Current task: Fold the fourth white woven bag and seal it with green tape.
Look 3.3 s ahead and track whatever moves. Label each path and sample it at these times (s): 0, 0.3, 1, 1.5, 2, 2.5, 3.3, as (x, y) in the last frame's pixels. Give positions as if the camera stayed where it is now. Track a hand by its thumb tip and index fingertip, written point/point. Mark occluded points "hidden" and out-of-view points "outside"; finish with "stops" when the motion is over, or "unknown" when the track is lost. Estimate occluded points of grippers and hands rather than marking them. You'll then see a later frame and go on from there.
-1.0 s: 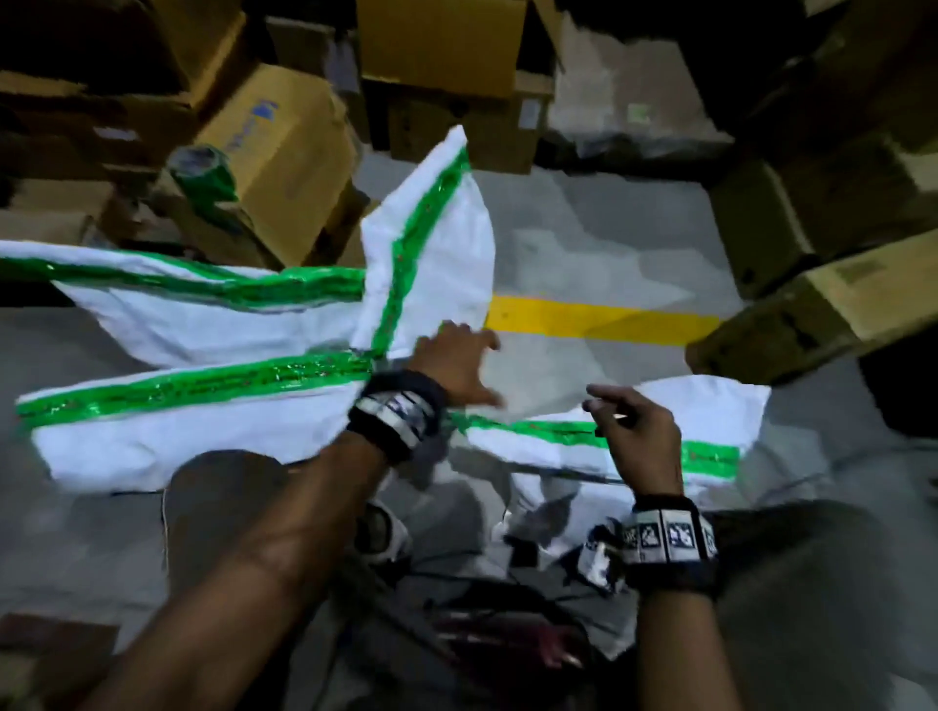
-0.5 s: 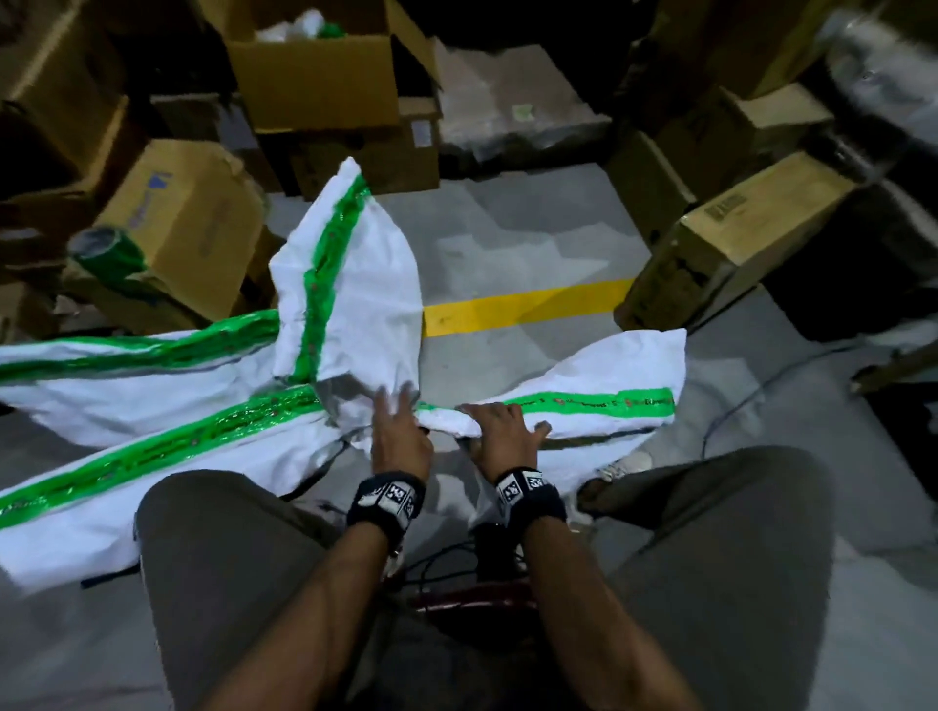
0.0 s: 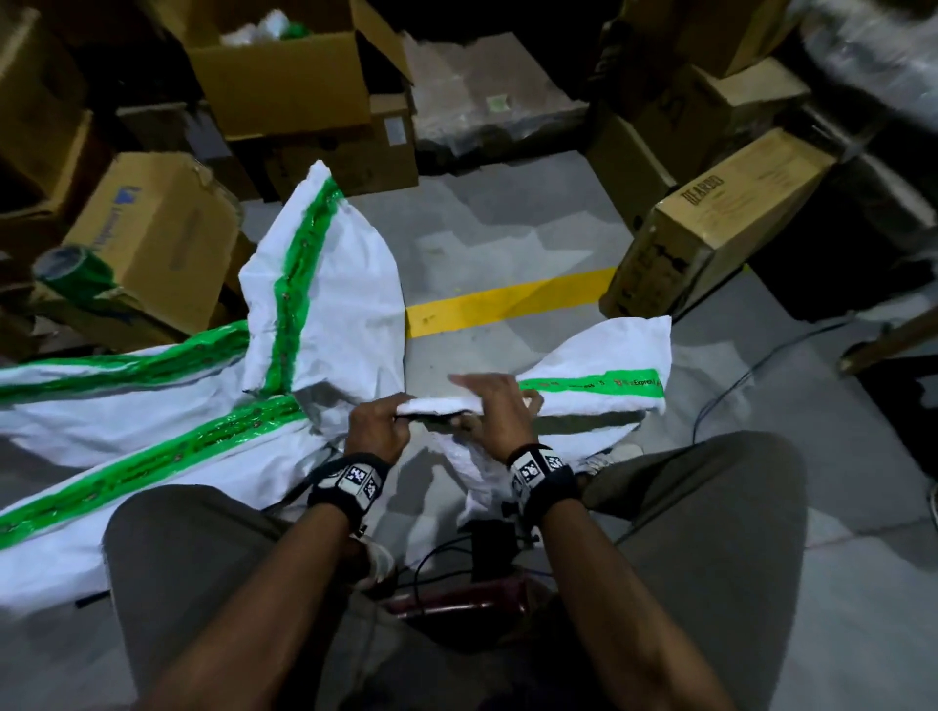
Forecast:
white woven bag with green tape: (545, 413) (500, 423) (457, 420) (428, 433) (427, 449) (423, 429) (362, 373)
left hand: (403, 418)/(416, 404) (377, 414)/(380, 408) (401, 435)/(391, 387) (389, 410)/(380, 409) (393, 425)/(386, 421) (384, 409)/(372, 397) (303, 356)/(284, 354)
right hand: (454, 427)/(456, 378) (534, 424)/(519, 403) (504, 378)/(494, 359) (570, 424)/(555, 357) (536, 408)/(530, 365) (601, 350)/(610, 329) (478, 348)/(483, 327)

